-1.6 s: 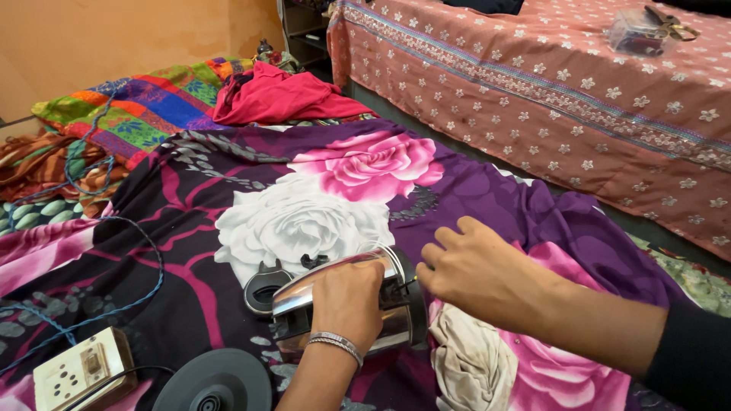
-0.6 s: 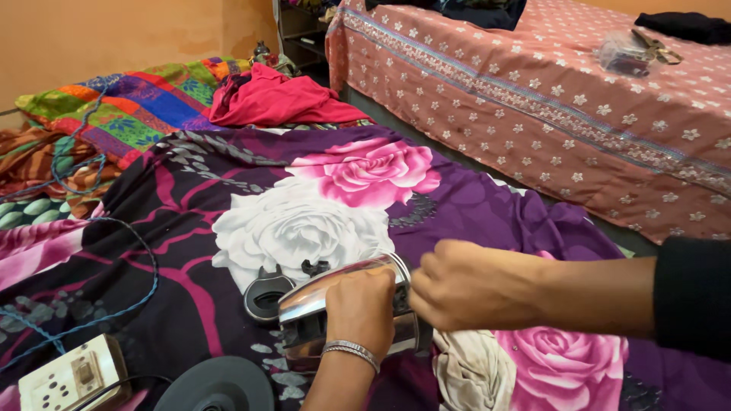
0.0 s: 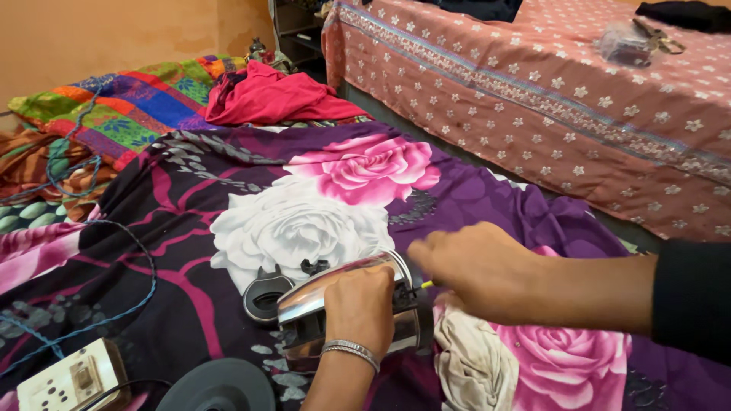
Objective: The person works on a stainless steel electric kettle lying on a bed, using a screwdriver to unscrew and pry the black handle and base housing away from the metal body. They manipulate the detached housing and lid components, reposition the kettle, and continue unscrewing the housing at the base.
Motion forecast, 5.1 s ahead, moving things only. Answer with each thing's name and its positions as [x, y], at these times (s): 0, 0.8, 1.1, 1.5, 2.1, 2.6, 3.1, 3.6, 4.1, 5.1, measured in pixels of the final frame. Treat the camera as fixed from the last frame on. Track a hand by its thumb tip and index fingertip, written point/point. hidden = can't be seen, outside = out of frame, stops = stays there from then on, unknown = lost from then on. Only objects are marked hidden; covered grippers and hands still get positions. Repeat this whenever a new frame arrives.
stainless steel electric kettle: [352, 311] [353, 312] [360, 311] [363, 314] [367, 318] [366, 320] [363, 319] [373, 325] stops
green and yellow screwdriver: [429, 283] [454, 290] [455, 274] [434, 286] [420, 298] [423, 298] [439, 294] [418, 316] [412, 315] [391, 310]
black plastic kettle handle: [354, 313] [352, 311] [351, 309] [363, 312] [344, 330] [335, 328] [322, 341] [321, 345] [337, 346] [323, 324]
left hand: [379, 291]/[383, 285] [374, 296]/[380, 290] [382, 312]/[374, 290] [367, 318]/[368, 286] [359, 344]/[370, 316] [377, 360]/[375, 326] [360, 377]/[371, 368] [367, 385]/[370, 377] [380, 394]/[382, 379] [355, 356]/[308, 300]
right hand: [437, 302]/[438, 267] [465, 280]/[479, 304] [440, 300]/[463, 312] [419, 288]/[410, 297] [409, 304]/[402, 308] [411, 308]/[398, 304] [420, 313]/[412, 307] [412, 340]/[404, 339] [411, 347]/[416, 348] [399, 324]/[386, 314]

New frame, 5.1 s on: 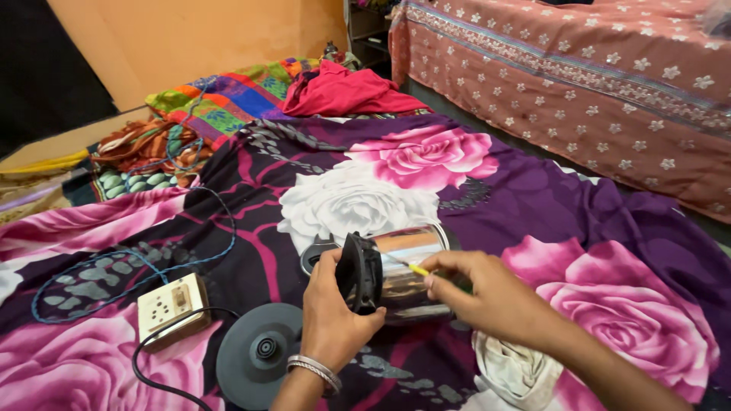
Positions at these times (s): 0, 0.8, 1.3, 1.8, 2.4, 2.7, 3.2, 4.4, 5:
green and yellow screwdriver: [421, 271] [403, 287] [400, 287] [398, 290] [398, 290] [397, 288] [396, 289] [373, 290] [372, 283]
black plastic kettle handle: [359, 275] [359, 283] [356, 285] [356, 286] [355, 286] [355, 285] [355, 285] [339, 278] [340, 280]
left hand: [385, 307]/[348, 252] [403, 323]/[349, 255] [404, 324]/[347, 252] [404, 325]/[347, 251] [404, 324]/[347, 253] [404, 323]/[348, 253] [404, 322]/[349, 255] [388, 307]/[336, 260] [385, 299]/[334, 259]
right hand: [427, 282]/[418, 276] [411, 299]/[403, 281] [407, 299]/[399, 280] [406, 303]/[398, 280] [406, 304]/[399, 280] [406, 302]/[398, 278] [405, 305]/[400, 278] [381, 313]/[386, 285] [388, 301]/[391, 278]

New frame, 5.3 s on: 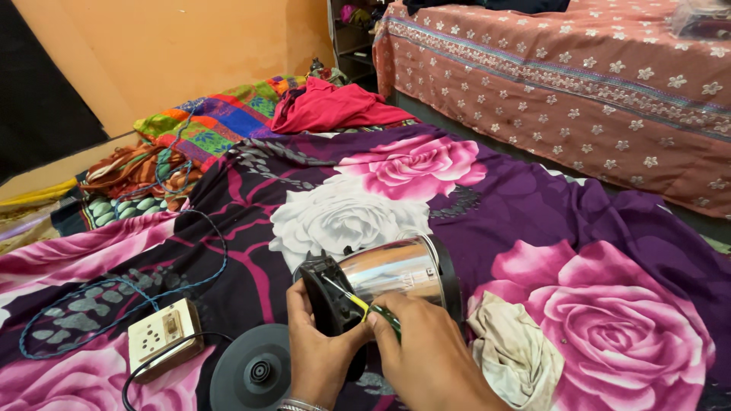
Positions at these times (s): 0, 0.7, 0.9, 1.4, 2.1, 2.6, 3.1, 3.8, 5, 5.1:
green and yellow screwdriver: [361, 304] [365, 293] [364, 305] [373, 307] [380, 304] [375, 307] [402, 304] [397, 372] stops
black plastic kettle handle: [332, 297] [333, 297] [330, 295] [337, 296] [339, 301] [341, 300] [347, 303] [374, 314] [379, 313] [370, 309]
left hand: [379, 314]/[325, 276] [386, 319]/[325, 276] [381, 316]/[320, 272] [383, 317]/[325, 272] [387, 321]/[326, 275] [387, 324]/[330, 278] [400, 327]/[338, 274] [410, 357]/[363, 282] [409, 345]/[369, 283] [407, 340]/[362, 285]
right hand: [375, 316]/[376, 308] [384, 315]/[377, 286] [378, 320]/[390, 321] [368, 320]/[393, 310] [379, 317]/[407, 346] [378, 321]/[395, 333] [392, 325]/[411, 296] [385, 298]/[382, 292] [394, 291]/[385, 287] [392, 291]/[384, 285]

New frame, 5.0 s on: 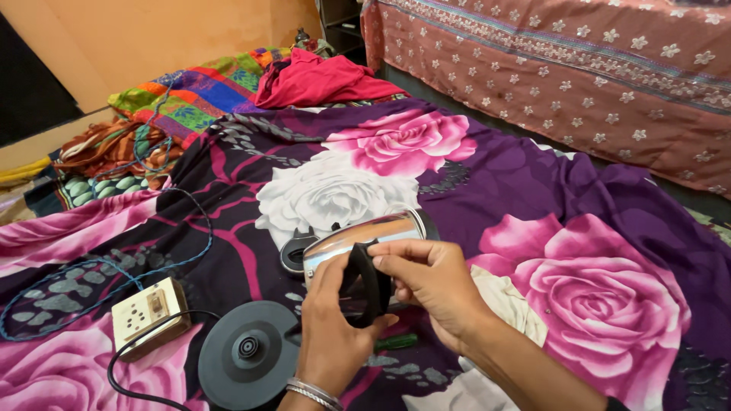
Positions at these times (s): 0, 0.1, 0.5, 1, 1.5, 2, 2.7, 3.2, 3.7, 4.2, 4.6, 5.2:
left hand: [396, 317]/[355, 256] [393, 312]/[348, 258] [393, 303]/[354, 260] [391, 299]/[354, 260] [387, 307]/[351, 259] [394, 307]/[351, 259] [399, 319]/[359, 258] [392, 322]/[355, 256] [385, 319]/[353, 258] [389, 327]/[360, 260] [389, 327]/[358, 262] [391, 321]/[363, 257]
right hand: [381, 264]/[372, 260] [379, 264]/[372, 258] [359, 276]/[356, 264] [359, 277]/[359, 264] [359, 275]/[361, 268] [364, 271]/[358, 270] [383, 266]/[390, 279] [388, 268]/[391, 271] [384, 266]/[387, 279] [389, 270]/[392, 272] [386, 271]/[397, 274] [392, 260]/[406, 271]

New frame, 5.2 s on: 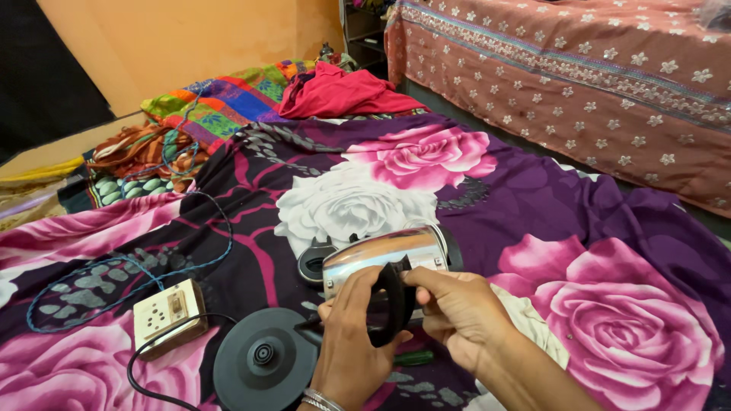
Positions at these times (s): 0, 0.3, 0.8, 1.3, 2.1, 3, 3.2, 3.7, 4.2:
black plastic kettle handle: [389, 303] [389, 306] [387, 310] [385, 315] [399, 321] [383, 275] [397, 265] [386, 258] [408, 250]
left hand: [408, 338]/[384, 272] [411, 343]/[382, 273] [407, 344]/[382, 278] [373, 344]/[384, 285] [407, 360]/[400, 283] [402, 311]/[379, 259] [401, 305]/[376, 230] [326, 225]/[304, 217] [347, 262]/[358, 256]
right hand: [411, 276]/[425, 288] [409, 284]/[407, 290] [403, 289]/[413, 290] [409, 298]/[414, 300] [421, 302]/[432, 306] [557, 341]/[569, 323] [476, 295]/[476, 222] [425, 276]/[417, 239] [451, 272]/[443, 231]

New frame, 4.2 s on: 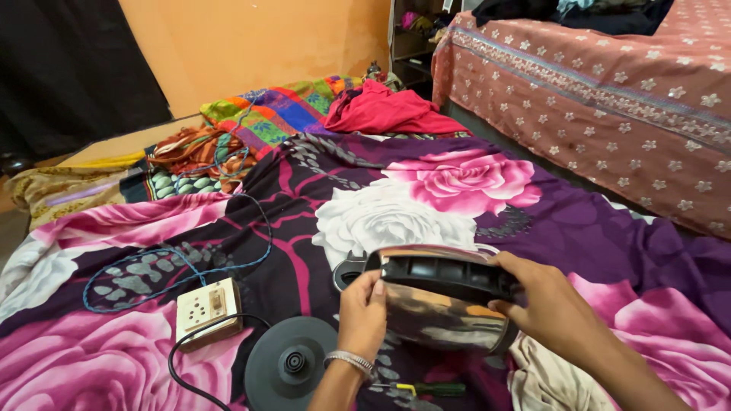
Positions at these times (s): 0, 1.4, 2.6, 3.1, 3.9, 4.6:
stainless steel electric kettle: [440, 299] [414, 302] stops
black plastic kettle handle: [448, 277] [449, 294] [446, 305] [442, 302] [439, 298] [434, 297]
left hand: [383, 281]/[394, 277] [398, 252]/[407, 250] [410, 264]/[417, 267] [408, 264]/[414, 268] [402, 262]/[412, 266] [402, 259]/[410, 266]
right hand: [491, 305]/[486, 262] [448, 333]/[467, 286] [430, 318]/[453, 291] [428, 315]/[453, 290] [424, 312]/[451, 289] [425, 314]/[449, 282]

